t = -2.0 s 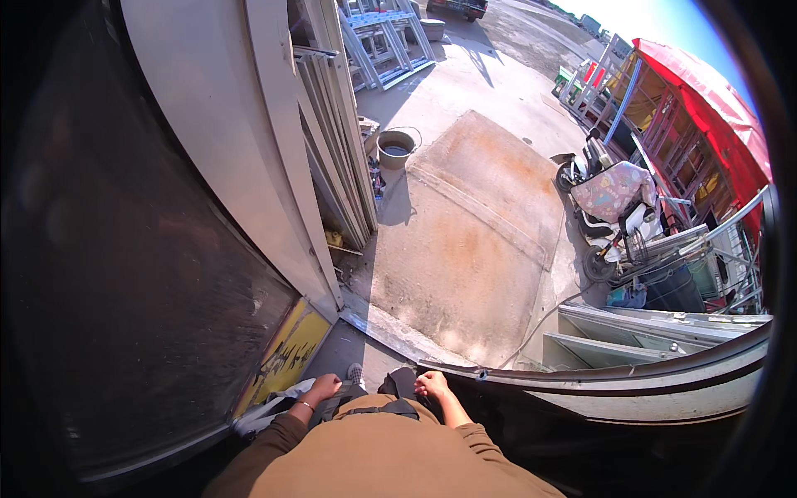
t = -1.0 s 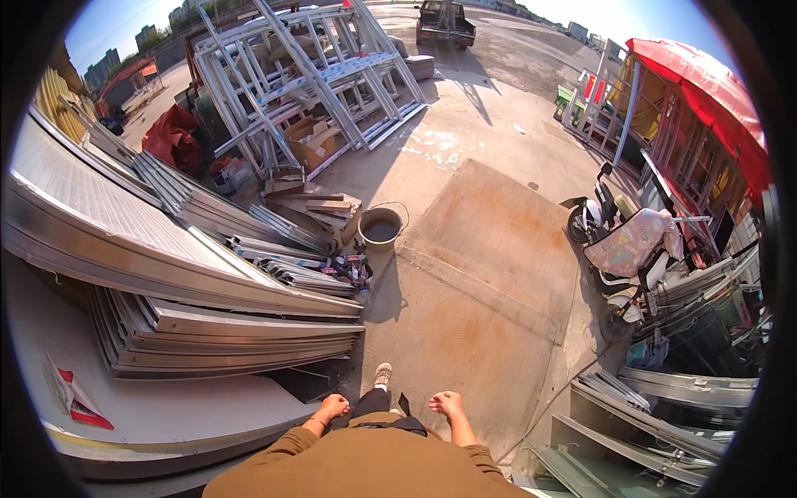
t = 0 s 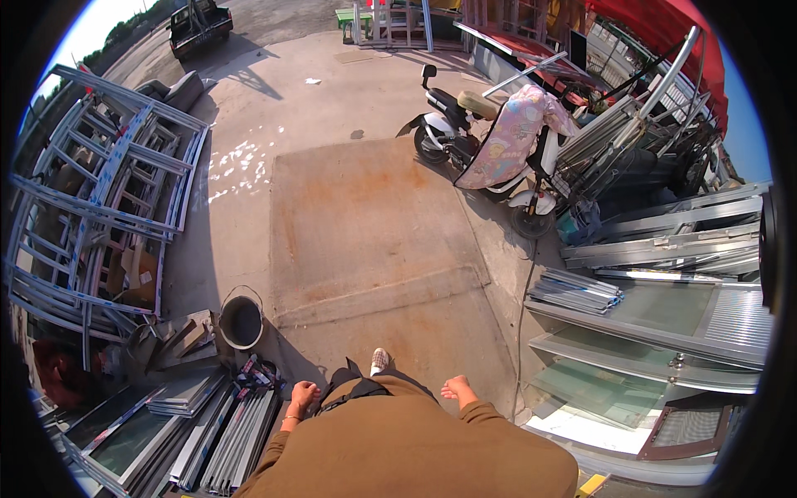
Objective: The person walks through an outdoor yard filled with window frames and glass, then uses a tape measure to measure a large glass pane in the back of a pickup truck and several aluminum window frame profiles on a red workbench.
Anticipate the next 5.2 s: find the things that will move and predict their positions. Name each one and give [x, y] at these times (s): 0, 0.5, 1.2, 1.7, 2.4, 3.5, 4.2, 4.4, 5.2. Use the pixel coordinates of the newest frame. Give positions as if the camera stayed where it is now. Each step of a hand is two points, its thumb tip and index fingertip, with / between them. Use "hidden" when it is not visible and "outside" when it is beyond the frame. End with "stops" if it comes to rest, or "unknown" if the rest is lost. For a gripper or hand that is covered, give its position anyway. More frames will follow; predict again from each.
left hand: [314, 385]/[316, 386] [302, 331]/[306, 336] [309, 233]/[310, 239] [301, 209]/[301, 215] [318, 137]/[318, 142] [339, 91]/[338, 95] [359, 72]/[358, 75] [373, 65]/[372, 68] [395, 64]/[395, 66]
right hand: [444, 382]/[442, 386] [402, 276]/[400, 281] [419, 243]/[418, 247] [387, 165]/[385, 168] [406, 155]/[404, 158] [394, 91]/[393, 95] [407, 83]/[407, 88] [412, 85]/[411, 88] [439, 82]/[438, 84]

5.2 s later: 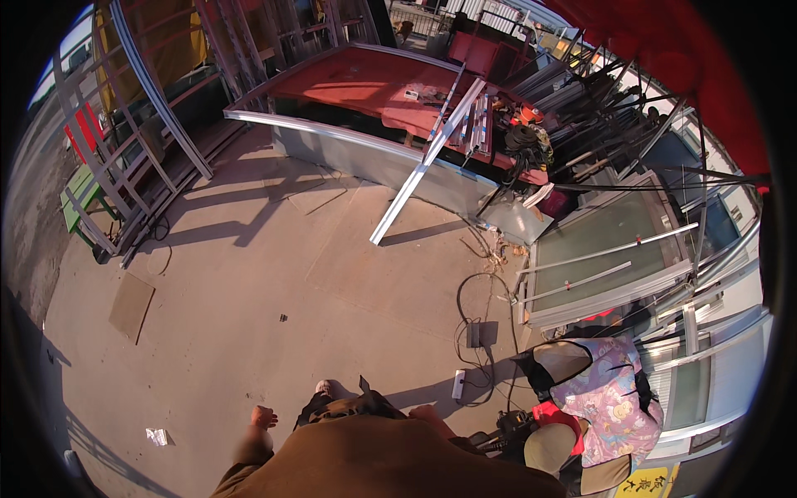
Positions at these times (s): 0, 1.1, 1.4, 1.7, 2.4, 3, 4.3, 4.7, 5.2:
left hand: [271, 410]/[275, 412] [332, 288]/[335, 292] [378, 239]/[376, 244] [427, 209]/[425, 213] [454, 182]/[450, 186] [473, 157]/[467, 153] [485, 152]/[483, 151] stops
right hand: [411, 412]/[410, 413] [448, 317]/[450, 316] [461, 308]/[458, 313] [469, 290]/[466, 294] [498, 213]/[495, 217] [497, 174]/[494, 177] [479, 142]/[480, 142] [479, 139]/[479, 141] [483, 145]/[483, 145]

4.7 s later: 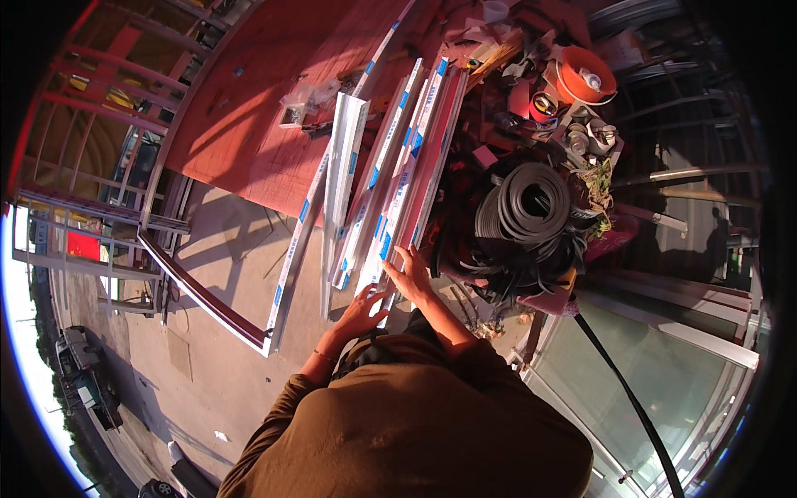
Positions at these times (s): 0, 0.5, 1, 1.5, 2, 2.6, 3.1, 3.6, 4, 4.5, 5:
blue tape measure: hidden hidden hidden hidden hidden hidden hidden hidden hidden [376, 115] [224, 258]
long white aluminum profile: [337, 193] [337, 193] [337, 193] [337, 193] [337, 193] [337, 193] [334, 237] [358, 224] stops
left hand: [386, 314]/[387, 295] [376, 320]/[373, 301] [353, 356]/[355, 349] [335, 400]/[335, 394] [319, 426]/[315, 414] [295, 425]/[288, 415] [257, 418]/[255, 413] [275, 392]/[276, 387] [276, 386]/[279, 383] [276, 374]/[279, 370] [247, 385]/[250, 378]
right hand: [383, 264]/[399, 245] [397, 272]/[409, 251] [409, 360]/[411, 349] [382, 393]/[392, 387] [355, 402]/[357, 392] [297, 392]/[303, 386] [303, 271]/[306, 266] [352, 182]/[358, 174] [361, 196]/[372, 180] [368, 117]/[377, 106] [215, 258]/[227, 253]

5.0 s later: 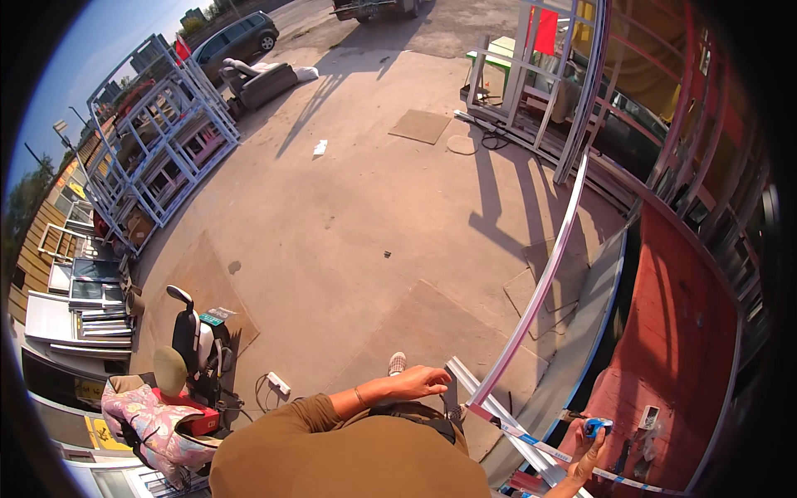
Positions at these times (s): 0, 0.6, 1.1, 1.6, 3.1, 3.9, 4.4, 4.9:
blue tape measure: [596, 427] [409, 285] [400, 199] [383, 142] [387, 58] [388, 41] [404, 43] [391, 36]
left hand: [446, 389]/[448, 382] [378, 288]/[390, 277] [382, 211]/[390, 219] [376, 141]/[371, 150] [330, 43]/[329, 48] [333, 41]/[332, 44] [357, 30]/[359, 31] [358, 26]/[357, 26]
right hand: [604, 429]/[597, 419] [423, 290]/[408, 276] [395, 203]/[402, 196] [390, 130]/[385, 144] [394, 80]/[396, 84] [390, 52]/[393, 54] [401, 42]/[402, 44] [386, 34]/[389, 37]

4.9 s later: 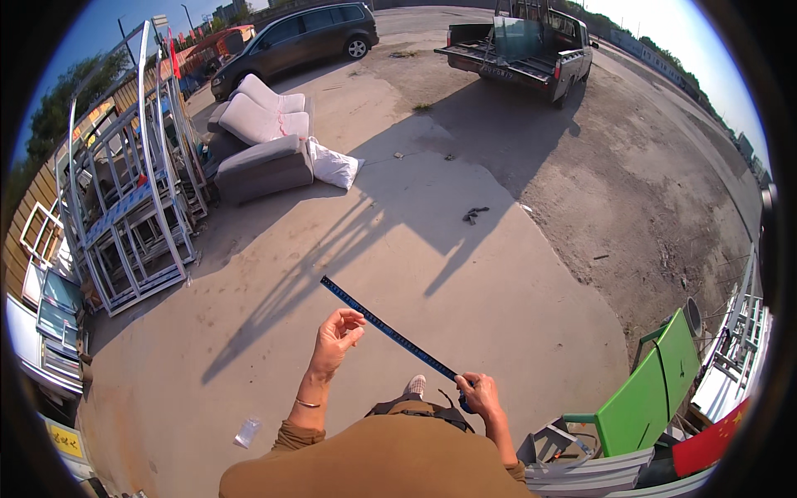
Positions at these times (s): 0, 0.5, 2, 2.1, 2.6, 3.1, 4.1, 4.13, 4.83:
blue tape measure: [466, 398] [524, 301] [549, 127] [547, 120] [561, 78] [547, 46] [512, 35] [511, 35] [503, 32]
left hand: [361, 328]/[360, 318] [513, 268]/[518, 261] [493, 130]/[492, 132] [493, 123]/[492, 126] [512, 92]/[510, 92] [506, 76]/[505, 76] [503, 57]/[501, 57] stops
right hand: [458, 376]/[461, 384] [516, 298]/[519, 306] [544, 127]/[546, 129] [542, 120]/[545, 121] [559, 79]/[560, 78] [545, 46]/[544, 45] [526, 21]/[526, 21] [525, 21]/[525, 21] [512, 20]/[511, 19]

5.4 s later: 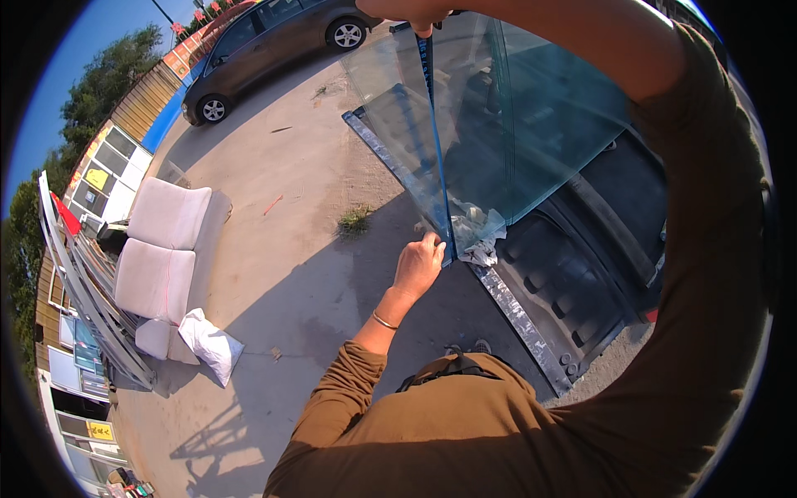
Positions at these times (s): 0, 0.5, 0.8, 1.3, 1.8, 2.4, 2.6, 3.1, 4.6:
blue tape measure: [422, 27] [395, 22] [388, 24] [386, 26] [415, 22] [575, 21] [608, 19] [507, 47] [359, 33]
left hand: [442, 245]/[437, 247] [420, 312]/[420, 314] [416, 330]/[416, 333] [421, 328]/[421, 330] [429, 335]/[429, 337] [450, 333]/[449, 335] [454, 332]/[453, 334] [449, 336]/[448, 338] [423, 345]/[424, 347]
right hand: [428, 25]/[414, 11] [408, 21]/[399, 11] [400, 20]/[392, 12] [398, 22]/[388, 17] [431, 20]/[411, 10] [570, 30]/[564, 20] [602, 27]/[601, 21] [533, 20]/[525, 13] [369, 28]/[359, 26]

